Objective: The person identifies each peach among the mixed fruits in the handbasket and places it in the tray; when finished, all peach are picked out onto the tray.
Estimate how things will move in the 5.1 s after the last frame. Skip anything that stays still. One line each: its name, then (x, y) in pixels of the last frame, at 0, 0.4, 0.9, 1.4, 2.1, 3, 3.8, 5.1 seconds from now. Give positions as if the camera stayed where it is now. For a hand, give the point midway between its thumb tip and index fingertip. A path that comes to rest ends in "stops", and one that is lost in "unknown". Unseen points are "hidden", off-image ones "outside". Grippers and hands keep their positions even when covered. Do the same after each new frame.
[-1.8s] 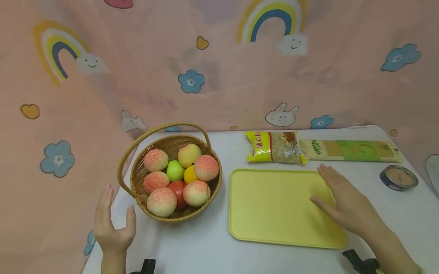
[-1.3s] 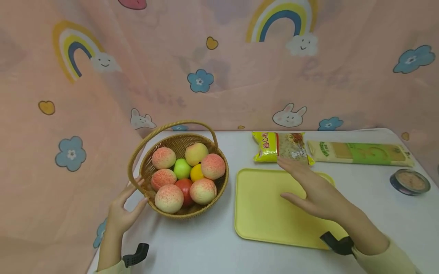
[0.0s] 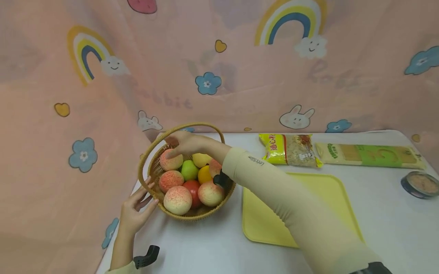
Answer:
pink speckled peach: (171, 160) (170, 159) (170, 159) (170, 160) (163, 156) (228, 180) (264, 177) (259, 178)
right hand: (171, 147) (170, 152) (175, 155) (176, 159) (170, 154) (237, 178) (271, 175) (269, 171)

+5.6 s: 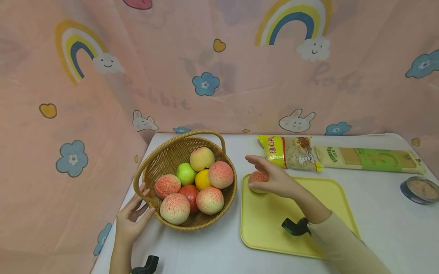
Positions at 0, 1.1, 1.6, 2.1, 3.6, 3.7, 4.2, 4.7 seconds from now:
pink speckled peach: (221, 175) (221, 175) (222, 172) (255, 173) (293, 184) stops
right hand: (253, 170) (223, 172) (227, 170) (260, 171) (296, 181) (296, 181) (298, 183) (294, 175)

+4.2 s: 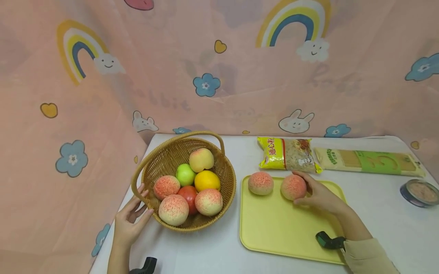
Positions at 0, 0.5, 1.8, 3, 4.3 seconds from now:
pink speckled peach: (209, 202) (209, 202) (209, 202) (208, 200) (293, 183)
right hand: (297, 184) (294, 177) (217, 193) (211, 197) (295, 181)

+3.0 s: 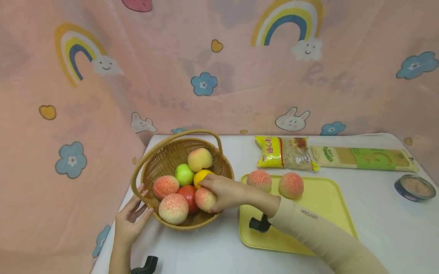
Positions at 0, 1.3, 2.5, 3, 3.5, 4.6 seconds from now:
pink speckled peach: (207, 199) (289, 180) (326, 186) (328, 190) stops
right hand: (210, 196) (292, 178) (331, 183) (330, 187) (331, 184) (261, 173)

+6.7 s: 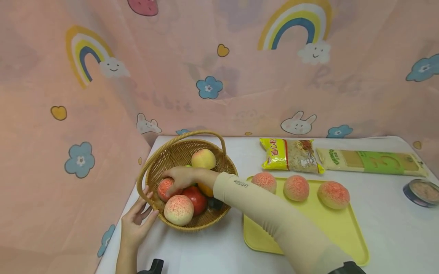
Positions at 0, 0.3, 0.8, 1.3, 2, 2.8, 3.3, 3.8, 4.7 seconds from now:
pink speckled peach: (168, 189) (167, 190) (168, 177) (180, 170) (247, 181) (266, 213) (267, 218) (269, 223) (268, 226)
right hand: (170, 186) (171, 190) (173, 176) (185, 170) (250, 179) (269, 210) (269, 214) (271, 222) (272, 212)

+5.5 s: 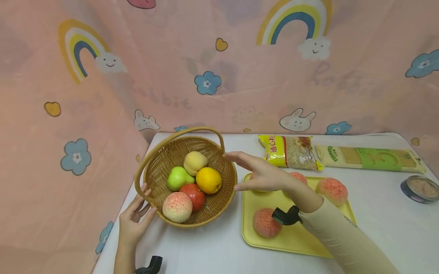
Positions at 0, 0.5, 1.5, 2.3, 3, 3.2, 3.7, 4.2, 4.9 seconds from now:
smooth yellow peach with pink blush: (195, 163) (195, 163) (194, 164) (194, 163) (186, 159) (184, 154) (189, 158) (222, 163) (294, 197)
right hand: (234, 171) (200, 156) (195, 152) (196, 157) (192, 155) (191, 151) (194, 156) (228, 160) (298, 193)

